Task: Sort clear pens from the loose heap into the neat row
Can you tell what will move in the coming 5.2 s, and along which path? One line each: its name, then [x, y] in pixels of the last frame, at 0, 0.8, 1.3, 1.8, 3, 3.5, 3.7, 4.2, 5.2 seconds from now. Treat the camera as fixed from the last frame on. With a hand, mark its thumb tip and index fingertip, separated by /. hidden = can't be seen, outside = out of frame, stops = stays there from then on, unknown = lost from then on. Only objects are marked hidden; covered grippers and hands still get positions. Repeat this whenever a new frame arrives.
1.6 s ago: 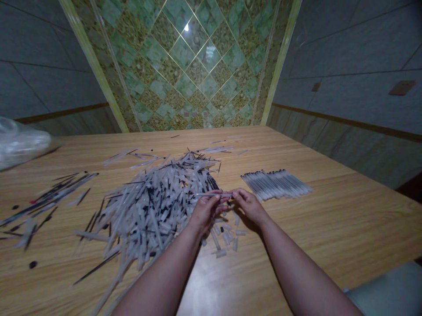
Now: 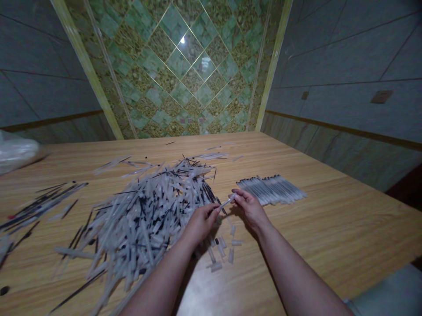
clear pen: [221, 207] [221, 209] [239, 190] [274, 192] hidden hidden hidden hidden hidden
clear pen cap: [233, 197] [229, 202] [249, 187] hidden hidden hidden hidden hidden hidden
thin black ink refill: hidden hidden hidden hidden hidden hidden hidden [223, 206] [221, 189]
left hand: [220, 210]/[224, 208] [221, 210]/[223, 219] [211, 201]/[210, 192] [203, 199]/[207, 193] [200, 204]/[199, 203] [204, 201]/[198, 199] [200, 202]/[196, 201] [193, 193]/[192, 192] [186, 192]/[183, 191]
right hand: [235, 195]/[233, 191] [231, 200]/[228, 197] [252, 187]/[251, 181] [268, 190]/[269, 186] [214, 204]/[214, 203] [213, 208]/[212, 202] [216, 206]/[214, 201] [227, 201]/[224, 200] [227, 196]/[224, 195]

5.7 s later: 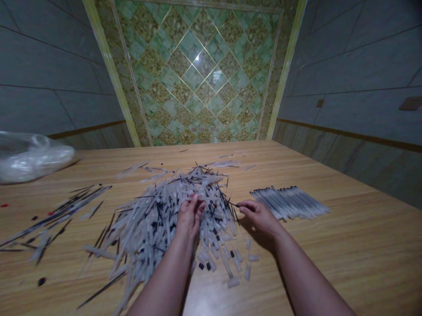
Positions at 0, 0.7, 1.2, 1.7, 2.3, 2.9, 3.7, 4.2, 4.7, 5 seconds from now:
clear pen: [196, 198] [213, 206] [209, 200] [211, 204] [209, 203] [209, 202] [216, 204] [223, 206] stops
thin black ink refill: [232, 204] [224, 208] hidden hidden hidden hidden hidden hidden hidden hidden
small black end plug: hidden hidden hidden hidden hidden [221, 236] [243, 209] [241, 204] stops
left hand: [198, 196]/[196, 197] [219, 205]/[218, 204] [209, 200]/[209, 199] [210, 203]/[211, 203] [209, 201]/[209, 201] [209, 201]/[210, 201] [214, 203]/[215, 203] [218, 205]/[219, 204] stops
right hand: [241, 208]/[236, 207] [238, 205]/[233, 192] [243, 205]/[241, 205] [237, 218]/[237, 220] [230, 225]/[228, 226] [222, 238]/[218, 237] [241, 209]/[240, 206] [242, 207]/[240, 202] stops

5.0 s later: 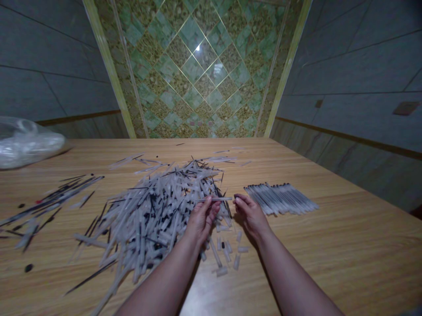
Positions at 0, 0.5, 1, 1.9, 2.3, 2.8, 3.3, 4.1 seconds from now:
right hand: [237, 201]/[235, 196] [235, 202]/[232, 194] [234, 203]/[234, 199] [235, 202]/[231, 201] [236, 202]/[233, 197] [235, 202]/[234, 198] [235, 202]/[234, 198] [237, 202]/[235, 207]

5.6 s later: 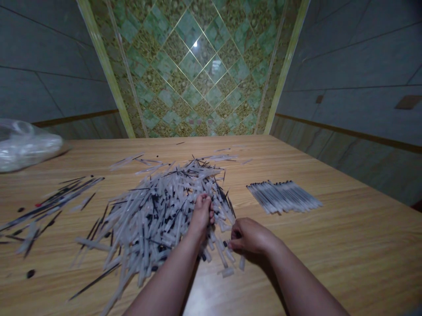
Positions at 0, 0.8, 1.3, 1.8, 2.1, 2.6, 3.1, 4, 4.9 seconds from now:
clear pen: [205, 197] [224, 201] [229, 214] [229, 214] [230, 215] [244, 194] hidden hidden hidden
clear pen cap: [230, 247] [245, 200] [240, 206] [238, 209] [238, 210] [255, 192] hidden hidden hidden
left hand: [211, 196]/[210, 196] [225, 206]/[227, 200] [232, 216]/[237, 212] [233, 215]/[238, 220] [234, 215]/[235, 225] [218, 198]/[219, 196] [212, 200]/[215, 196] [192, 203]/[192, 198] [205, 207]/[200, 210]
right hand: [233, 244]/[236, 246] [245, 200]/[244, 201] [244, 200]/[241, 202] [241, 203]/[238, 203] [241, 204]/[238, 205] [256, 189]/[254, 189] unknown

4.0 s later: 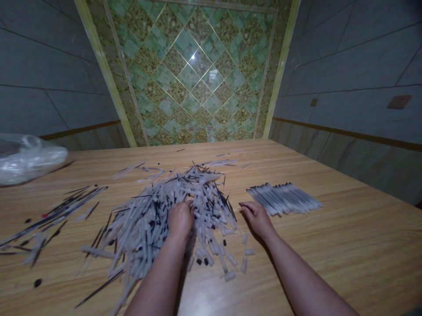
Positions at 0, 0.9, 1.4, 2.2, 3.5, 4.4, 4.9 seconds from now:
thin black ink refill: hidden hidden hidden hidden [246, 202] [225, 204] [224, 204]
left hand: [193, 208]/[194, 203] [206, 212]/[201, 215] [199, 191]/[203, 196] [204, 194]/[207, 194] [204, 193]/[207, 193] [199, 195]/[200, 199] [206, 197]/[203, 198]
right hand: [245, 208]/[239, 205] [243, 209]/[237, 206] [233, 216]/[229, 213] [218, 223]/[212, 219] [248, 196]/[244, 192] [237, 210]/[229, 206] [238, 208]/[230, 204]

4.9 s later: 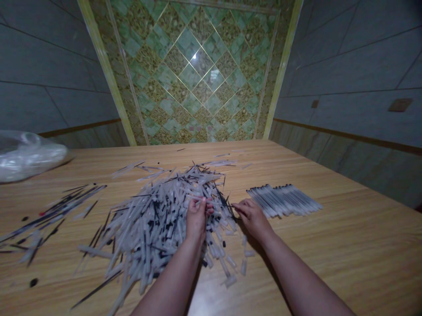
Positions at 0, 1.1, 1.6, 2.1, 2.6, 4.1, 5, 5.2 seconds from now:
clear pen: [200, 201] [212, 201] [209, 201] [210, 200] [211, 202] [218, 205] stops
small black end plug: [224, 244] [224, 244] [224, 244] [225, 243] [232, 207] [234, 205] stops
left hand: [206, 198]/[203, 199] [213, 201]/[212, 201] [211, 200]/[210, 201] [211, 200]/[210, 201] [213, 201]/[212, 201] [219, 204]/[217, 203] stops
right hand: [238, 210]/[230, 205] [235, 220]/[234, 223] [236, 227]/[235, 226] [224, 244]/[223, 241] [233, 213]/[229, 208] [236, 207]/[234, 203] [237, 208]/[236, 206] [239, 205]/[236, 205]

